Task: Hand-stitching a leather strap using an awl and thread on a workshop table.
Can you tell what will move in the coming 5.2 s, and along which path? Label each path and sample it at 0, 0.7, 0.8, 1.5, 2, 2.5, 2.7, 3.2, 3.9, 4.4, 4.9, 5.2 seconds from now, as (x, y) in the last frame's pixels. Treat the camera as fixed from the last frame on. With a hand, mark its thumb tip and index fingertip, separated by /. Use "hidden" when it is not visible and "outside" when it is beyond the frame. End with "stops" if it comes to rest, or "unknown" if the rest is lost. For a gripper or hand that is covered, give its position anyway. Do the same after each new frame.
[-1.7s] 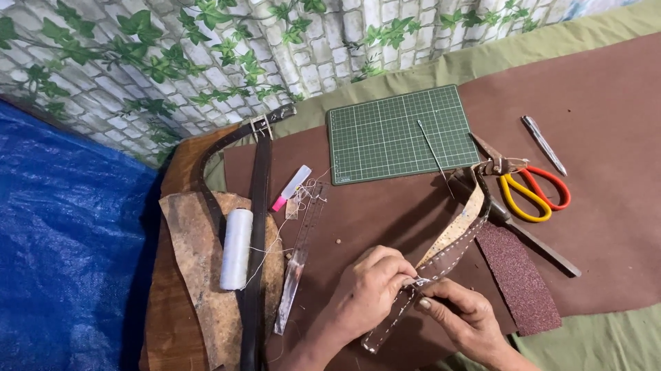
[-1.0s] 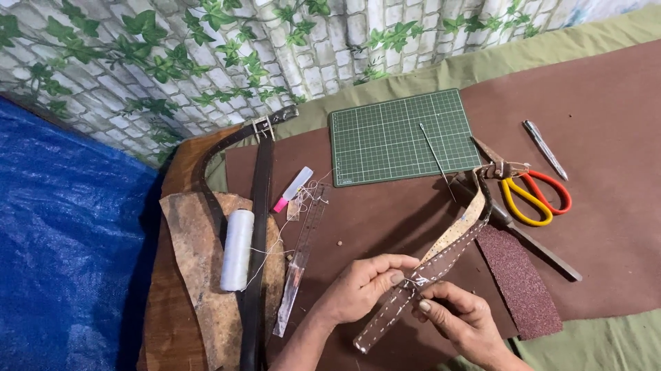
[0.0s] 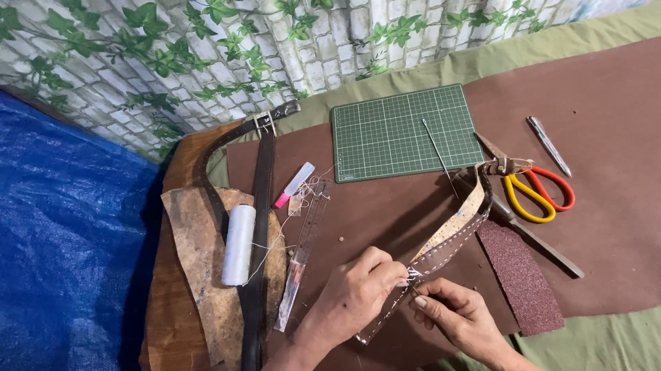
brown leather strap with white stitching: (442, 251) (445, 251) (444, 249) (444, 247) (448, 248) (440, 233) (440, 238) (436, 243) (384, 204) (404, 211) (420, 218) (430, 222)
small wooden-handled awl: (419, 296) (436, 313) (437, 319) (427, 292) (434, 299) (442, 291) (446, 291) (444, 287) (453, 276) (507, 264) (476, 264) (461, 260)
left hand: (399, 276)/(397, 279) (399, 268)/(400, 267) (394, 272)/(394, 271) (398, 267)/(391, 243) (408, 280)/(413, 278) (412, 277)/(413, 276) (414, 276)/(418, 268) (409, 280)/(416, 270) (375, 246)/(378, 239) (394, 246)/(395, 237) (405, 255)/(410, 244) (412, 262)/(415, 253)
right hand: (418, 302)/(416, 304) (422, 298)/(418, 296) (418, 295)/(416, 293) (413, 289)/(411, 287) (419, 301)/(416, 297) (427, 296)/(422, 290) (429, 294)/(424, 288) (447, 291)/(440, 285) (448, 284)/(448, 288) (485, 263)/(518, 274) (443, 254)/(441, 252) (435, 264)/(421, 236)

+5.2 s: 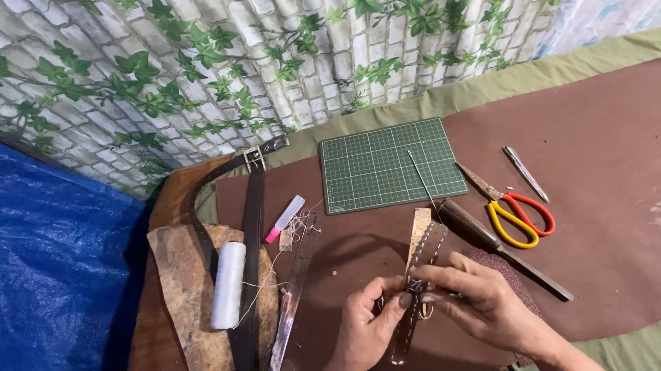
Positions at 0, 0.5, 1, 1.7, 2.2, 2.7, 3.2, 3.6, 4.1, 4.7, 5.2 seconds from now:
brown leather strap with white stitching: (423, 256) (421, 264) (419, 262) (410, 258) (402, 257) (398, 254) (397, 256) (404, 259) (411, 262) (410, 261) (366, 256)
small wooden-handled awl: (456, 295) (457, 309) (451, 307) (436, 307) (432, 315) (432, 321) (434, 316) (443, 316) (436, 319) (437, 316) (424, 304)
left hand: (409, 297)/(410, 287) (408, 298)/(411, 288) (405, 294)/(407, 282) (396, 289)/(396, 290) (385, 286)/(389, 285) (379, 281)/(383, 284) (378, 281)/(381, 284) (385, 286)/(387, 284) (387, 295)/(389, 296) (385, 299)/(387, 301) (367, 286)/(371, 288)
right hand: (431, 300)/(415, 271) (437, 278)/(430, 276) (431, 273)/(434, 267) (414, 274)/(421, 266) (413, 283)/(416, 274) (397, 305)/(395, 275) (408, 291)/(404, 291) (420, 269)/(415, 284) (414, 276)/(421, 283) (414, 271)/(421, 280) (421, 305)/(406, 301)

